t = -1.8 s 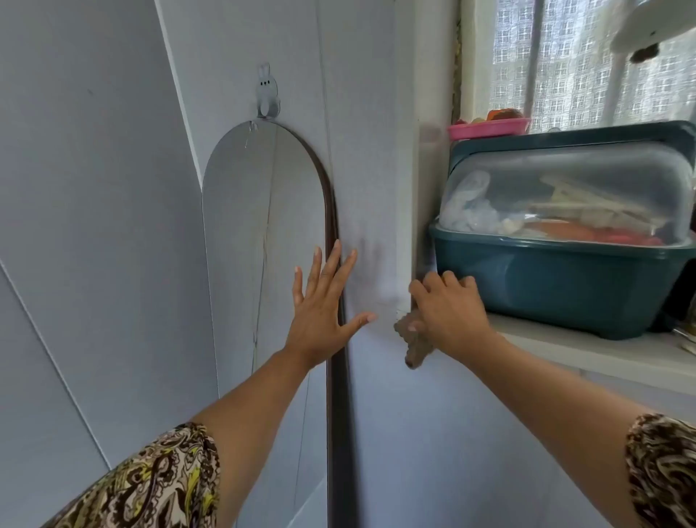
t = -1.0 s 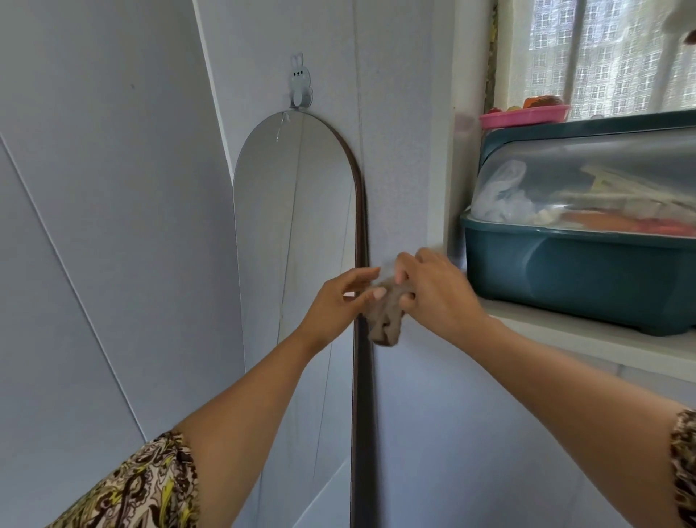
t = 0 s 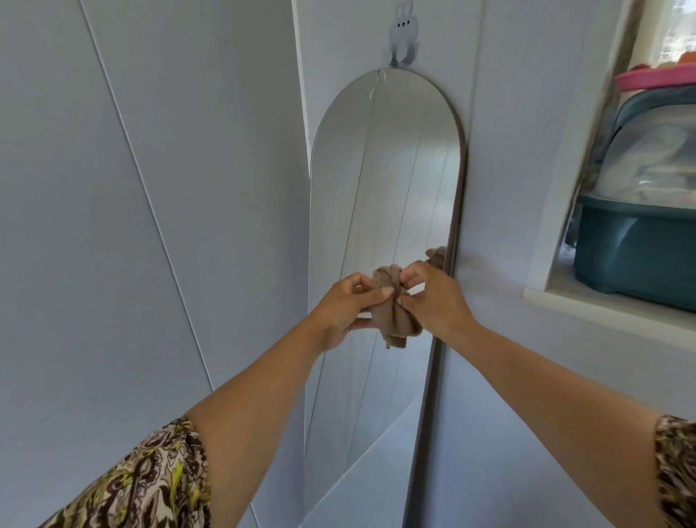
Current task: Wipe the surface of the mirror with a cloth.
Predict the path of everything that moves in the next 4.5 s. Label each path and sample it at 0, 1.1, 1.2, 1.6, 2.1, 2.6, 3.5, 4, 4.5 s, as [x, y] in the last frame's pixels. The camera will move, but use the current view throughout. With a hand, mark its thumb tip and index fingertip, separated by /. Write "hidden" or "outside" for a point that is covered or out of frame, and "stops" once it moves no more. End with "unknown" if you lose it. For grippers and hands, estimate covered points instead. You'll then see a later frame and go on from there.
brown cloth: [394, 307] [338, 174] [345, 168] [380, 133] [355, 122] [375, 136] [392, 189] [381, 200] [402, 225]
left hand: [389, 287]/[377, 292] [339, 177]/[324, 170] [344, 171]/[335, 163] [368, 150]/[365, 126] [352, 133]/[345, 110] [372, 152]/[380, 125] [395, 201]/[395, 179] [382, 217]/[381, 189] [403, 238]/[401, 218]
right hand: [399, 296]/[399, 282] [448, 201]/[447, 190] [451, 197]/[455, 184] [450, 195]/[456, 187] [448, 193]/[455, 189] [450, 196]/[453, 196] [453, 225]/[452, 223] [454, 227]/[452, 230] [446, 239]/[451, 230]

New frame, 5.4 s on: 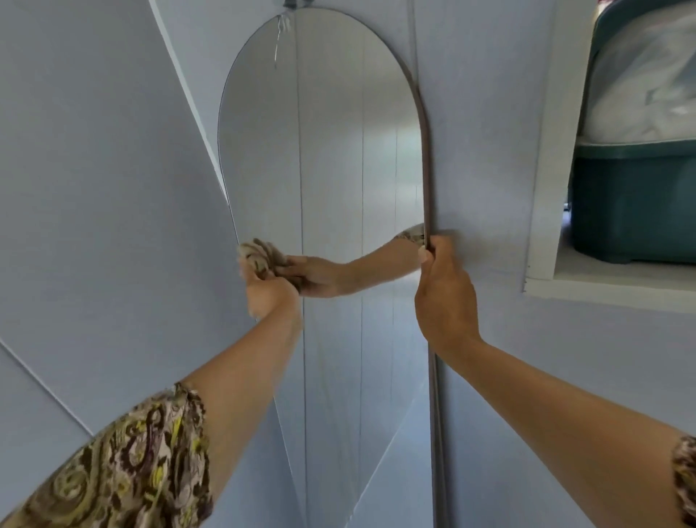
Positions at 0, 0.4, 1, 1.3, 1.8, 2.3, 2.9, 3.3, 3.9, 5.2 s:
brown cloth: [254, 258] [279, 264] [255, 293] [369, 326] [258, 329] [399, 379] [269, 378] [402, 426] [278, 398] [359, 462]
left hand: [262, 271]/[250, 257] [282, 286]/[269, 270] [259, 305]/[265, 294] [375, 349]/[372, 318] [264, 344]/[261, 336] [426, 399]/[415, 362] [276, 389]/[269, 382] [419, 449]/[404, 411] [286, 410]/[279, 399] [367, 474]/[373, 461]
right hand: [426, 251]/[423, 246] [423, 257]/[424, 247] [425, 285]/[424, 272] [424, 287]/[423, 271] [427, 287]/[423, 273] [436, 296]/[433, 281] [419, 397]/[420, 384] [427, 399]/[423, 377] [426, 396]/[421, 376] [427, 449]/[423, 447]

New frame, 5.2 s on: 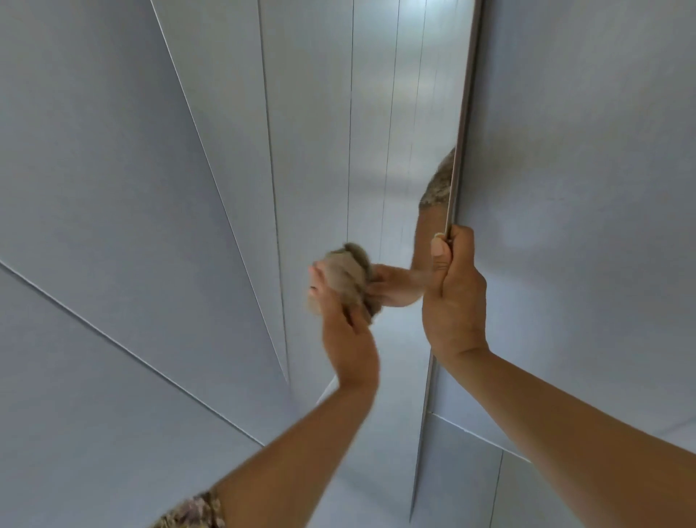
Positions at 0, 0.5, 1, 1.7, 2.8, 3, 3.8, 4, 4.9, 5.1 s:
brown cloth: [341, 278] [289, 275] [302, 303] [291, 318] [302, 355] [275, 347] [296, 380] [281, 379] [307, 409] [306, 422]
arched mirror with wooden back: [332, 158] [332, 158] [332, 158] [332, 158] [332, 158] [332, 158] [355, 348] [350, 345] [354, 380] [354, 383]
left hand: [351, 292]/[360, 278] [296, 292]/[281, 280] [312, 320]/[299, 303] [299, 330]/[295, 322] [313, 368]/[307, 359] [280, 357]/[281, 349] [305, 389]/[295, 378] [289, 386]/[272, 378] [316, 420]/[309, 410] [310, 424]/[319, 423]
right hand: [443, 237]/[434, 241] [439, 249]/[430, 243] [446, 265]/[437, 252] [420, 335]/[426, 311] [412, 384]/[415, 380] [410, 385]/[414, 380] [408, 404]/[409, 393] [408, 405]/[410, 392] [398, 442]/[410, 427] [398, 442]/[410, 427]

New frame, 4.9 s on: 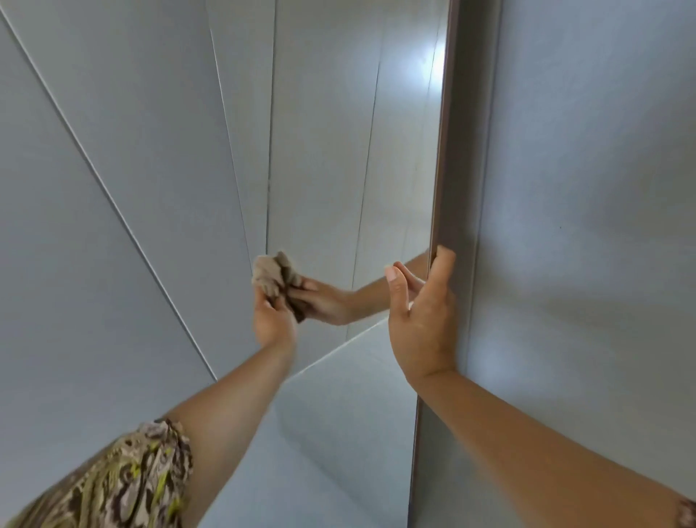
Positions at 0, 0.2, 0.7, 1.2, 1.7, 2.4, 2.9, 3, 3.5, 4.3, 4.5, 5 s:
brown cloth: [268, 275] [265, 309] [265, 287] [329, 412] [323, 318] [322, 325] [347, 440] [335, 432] [274, 381] [391, 413] [396, 373] [467, 184]
arched mirror with wooden back: [335, 185] [336, 196] [336, 203] [336, 209] [337, 207] [337, 206] [344, 263] [344, 266] [344, 282] [366, 82] hidden hidden
left hand: [276, 293]/[270, 284] [271, 316]/[284, 319] [268, 293]/[249, 283] [312, 397]/[335, 403] [319, 306]/[343, 300] [332, 336]/[343, 327] [345, 442]/[351, 426] [330, 433]/[338, 424] [268, 375]/[292, 380] [384, 385]/[398, 399] [399, 334]/[411, 323] outside/[542, 7]
right hand: [393, 265]/[419, 249] [393, 265]/[419, 248] [395, 268]/[418, 256] [392, 268]/[417, 255] [399, 269]/[419, 256] [406, 271]/[419, 259] [389, 326]/[414, 324] [376, 340]/[413, 333] [368, 368]/[404, 345] [388, 315]/[423, 309] [399, 267]/[465, 271] outside

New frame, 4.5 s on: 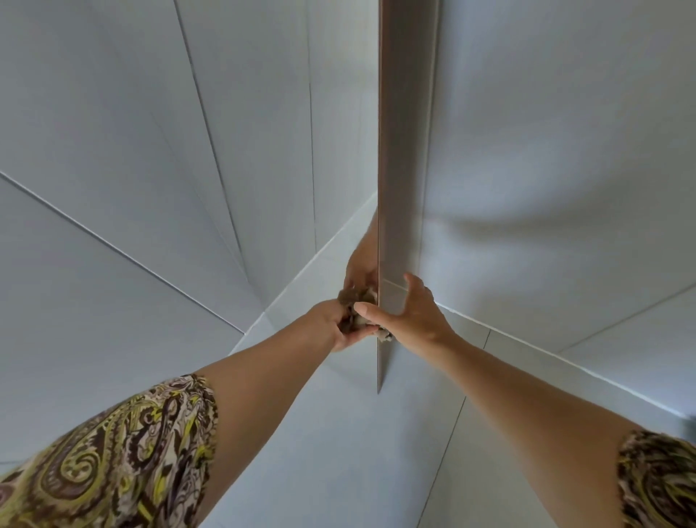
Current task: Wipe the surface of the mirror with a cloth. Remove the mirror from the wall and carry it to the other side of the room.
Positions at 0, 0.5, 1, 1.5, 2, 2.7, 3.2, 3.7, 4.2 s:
brown cloth: [361, 321] [396, 255] outside hidden hidden hidden hidden hidden hidden
arched mirror with wooden back: [283, 131] [283, 131] [283, 131] [283, 131] [283, 131] [283, 131] [283, 131] outside outside
left hand: [359, 317]/[367, 312] [429, 260]/[423, 249] unknown
right hand: [354, 304]/[404, 270] [476, 134]/[477, 184] unknown

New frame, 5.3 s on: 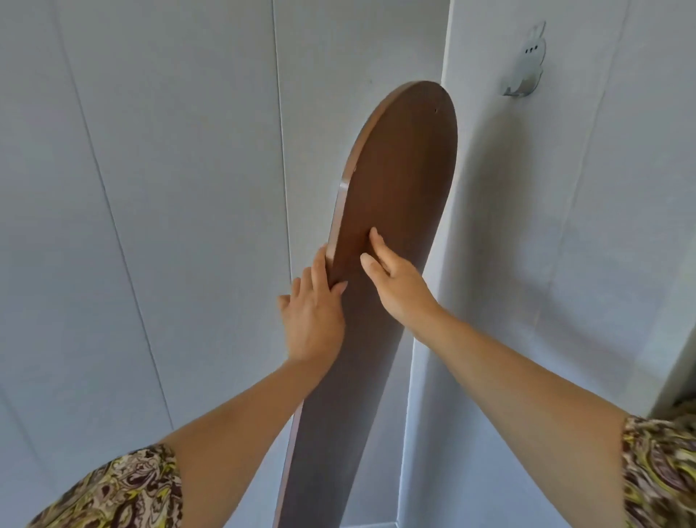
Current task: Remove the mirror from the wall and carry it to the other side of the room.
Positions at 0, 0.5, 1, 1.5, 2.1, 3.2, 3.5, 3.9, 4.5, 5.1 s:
arched mirror with wooden back: [370, 299] [312, 286] [258, 279] [242, 272] [244, 266] [254, 256] [269, 241] [289, 258] [234, 452] hidden
left hand: [338, 278]/[319, 248] [240, 255]/[234, 237] [165, 248]/[153, 238] [149, 248]/[132, 249] [160, 282]/[167, 300] [168, 269]/[176, 279] [184, 247]/[200, 252] [218, 250]/[236, 255] [259, 325]/[247, 357] unknown
right hand: [363, 250]/[372, 224] [337, 260]/[367, 254] [321, 265]/[339, 278] [300, 262]/[321, 275] [298, 267]/[316, 275] [302, 272]/[312, 275] [316, 260]/[325, 264] [328, 297]/[355, 307] outside unknown

